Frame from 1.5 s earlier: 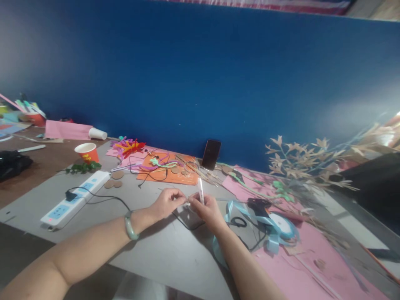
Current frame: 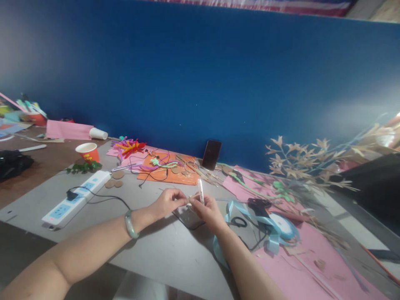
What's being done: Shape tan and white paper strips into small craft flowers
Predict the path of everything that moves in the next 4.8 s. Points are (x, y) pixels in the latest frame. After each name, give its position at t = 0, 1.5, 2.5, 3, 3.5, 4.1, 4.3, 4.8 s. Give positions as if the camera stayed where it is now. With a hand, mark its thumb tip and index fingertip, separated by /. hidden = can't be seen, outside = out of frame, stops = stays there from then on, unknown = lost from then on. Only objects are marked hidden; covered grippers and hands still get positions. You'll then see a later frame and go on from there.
white pen-like tool: (201, 193) (188, 194) (199, 189) (189, 194) (189, 195) (199, 190) (207, 187) (188, 194)
left hand: (188, 200)/(186, 203) (188, 196)/(185, 199) (184, 192)/(181, 194) (187, 196)/(184, 199) (188, 197)/(184, 200) (186, 195)/(183, 197) (186, 193)/(182, 197) (189, 197)/(184, 202)
right hand: (191, 198)/(193, 204) (187, 195)/(190, 208) (202, 187)/(202, 205) (188, 196)/(189, 207) (190, 193)/(195, 211) (201, 188)/(201, 206) (208, 185)/(204, 202) (189, 194)/(191, 212)

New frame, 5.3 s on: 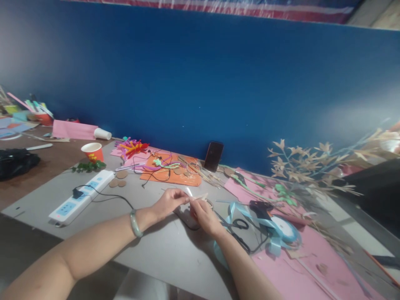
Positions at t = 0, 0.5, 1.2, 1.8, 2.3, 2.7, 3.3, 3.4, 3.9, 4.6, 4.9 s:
white pen-like tool: (190, 195) (192, 195) (201, 189) (190, 194) (215, 187) (190, 195) (212, 188) (199, 190) (204, 187) (237, 184) (233, 184)
tan paper strip: (196, 197) (194, 197) (190, 196) (193, 197) (188, 191) (193, 197) (188, 192) (188, 194) (192, 194) (196, 202) hidden
left hand: (192, 199)/(189, 203) (191, 197)/(188, 201) (188, 195)/(185, 199) (191, 198)/(188, 202) (187, 194)/(184, 197) (190, 197)/(187, 202) (187, 192)/(184, 197) (188, 194)/(184, 198) (189, 195)/(186, 198) (191, 198)/(194, 201) (166, 173)/(168, 174)
right hand: (191, 196)/(195, 214) (193, 194)/(196, 211) (209, 187)/(206, 203) (192, 195)/(196, 212) (214, 184)/(211, 200) (190, 195)/(193, 212) (212, 185)/(207, 201) (199, 192)/(198, 204) (206, 187)/(206, 205) (234, 182)/(229, 195) (228, 183)/(224, 198)

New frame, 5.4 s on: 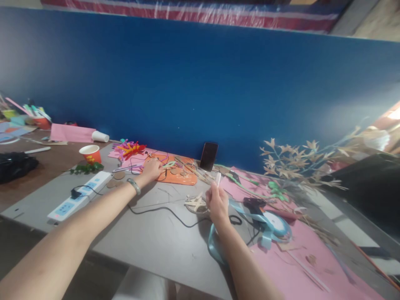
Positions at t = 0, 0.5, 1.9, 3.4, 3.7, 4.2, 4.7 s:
white pen-like tool: (217, 182) (203, 187) stops
tan paper strip: (162, 169) (190, 193) (188, 199) (186, 197) (185, 197) (188, 197) (190, 194)
left hand: (162, 168)/(163, 170) (189, 194)/(187, 198) (189, 203)/(186, 202) (185, 201)/(179, 200) (187, 202)/(180, 201) (187, 201)/(185, 203) (186, 197)/(183, 197)
right hand: (212, 182)/(211, 194) (191, 191)/(192, 196) (190, 196)/(196, 199) (189, 196)/(195, 198) (190, 195)/(193, 197) (192, 193)/(196, 195) (190, 193)/(194, 198)

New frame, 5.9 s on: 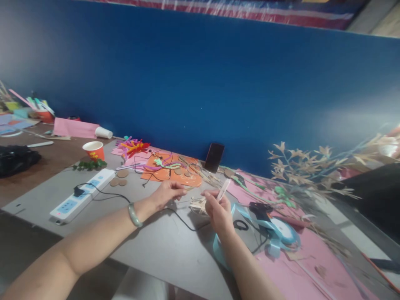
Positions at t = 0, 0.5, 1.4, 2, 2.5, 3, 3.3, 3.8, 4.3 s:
white pen-like tool: (223, 190) (191, 194) (192, 195) (205, 193) (206, 192) (209, 191) (210, 188) (189, 195) (191, 196)
tan paper strip: (189, 189) (197, 194) (199, 195) (197, 197) (200, 197) (197, 197) (195, 195) (198, 196) (198, 197)
left hand: (189, 192)/(183, 191) (193, 198)/(187, 199) (193, 198)/(190, 199) (191, 198)/(189, 199) (195, 201)/(192, 204) (193, 198)/(190, 202) (192, 196)/(188, 199) (193, 198)/(189, 203) (193, 200)/(188, 203)
right hand: (207, 191)/(206, 195) (192, 197)/(193, 206) (194, 195)/(197, 212) (193, 201)/(192, 193) (193, 197)/(192, 204) (196, 196)/(199, 204) (203, 190)/(200, 198) (192, 196)/(193, 207) (194, 195)/(195, 208)

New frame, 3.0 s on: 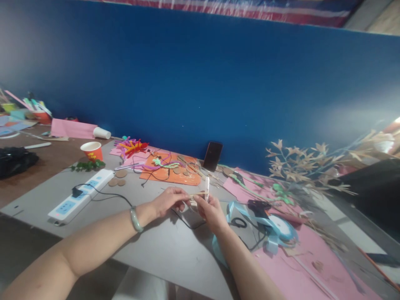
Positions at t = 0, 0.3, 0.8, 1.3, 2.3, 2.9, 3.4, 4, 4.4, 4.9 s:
white pen-like tool: (207, 189) (208, 186) (188, 194) (190, 195) (213, 184) (209, 188) (201, 193) (206, 189) stops
right hand: (195, 195)/(198, 203) (201, 189)/(199, 197) (191, 195)/(191, 206) (193, 193)/(194, 207) (212, 183)/(212, 194) (197, 194)/(197, 196) (190, 198)/(195, 204) (196, 193)/(197, 198) (196, 193)/(197, 201) (193, 195)/(196, 203)

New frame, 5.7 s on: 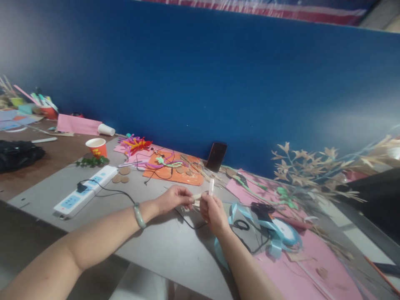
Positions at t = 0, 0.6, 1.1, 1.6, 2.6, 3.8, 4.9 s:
white pen-like tool: (211, 188) (206, 187) (191, 192) (196, 191) (193, 195) (203, 196) (193, 193)
left hand: (195, 200)/(193, 201) (192, 192)/(189, 192) (195, 197)/(190, 199) (194, 196)/(190, 200) (194, 197)/(190, 200) (191, 194)/(188, 197) (195, 197)/(190, 201)
right hand: (201, 194)/(204, 202) (207, 188)/(204, 197) (195, 195)/(197, 204) (200, 192)/(202, 203) (196, 194)/(195, 207) (203, 191)/(202, 203) (195, 194)/(196, 207)

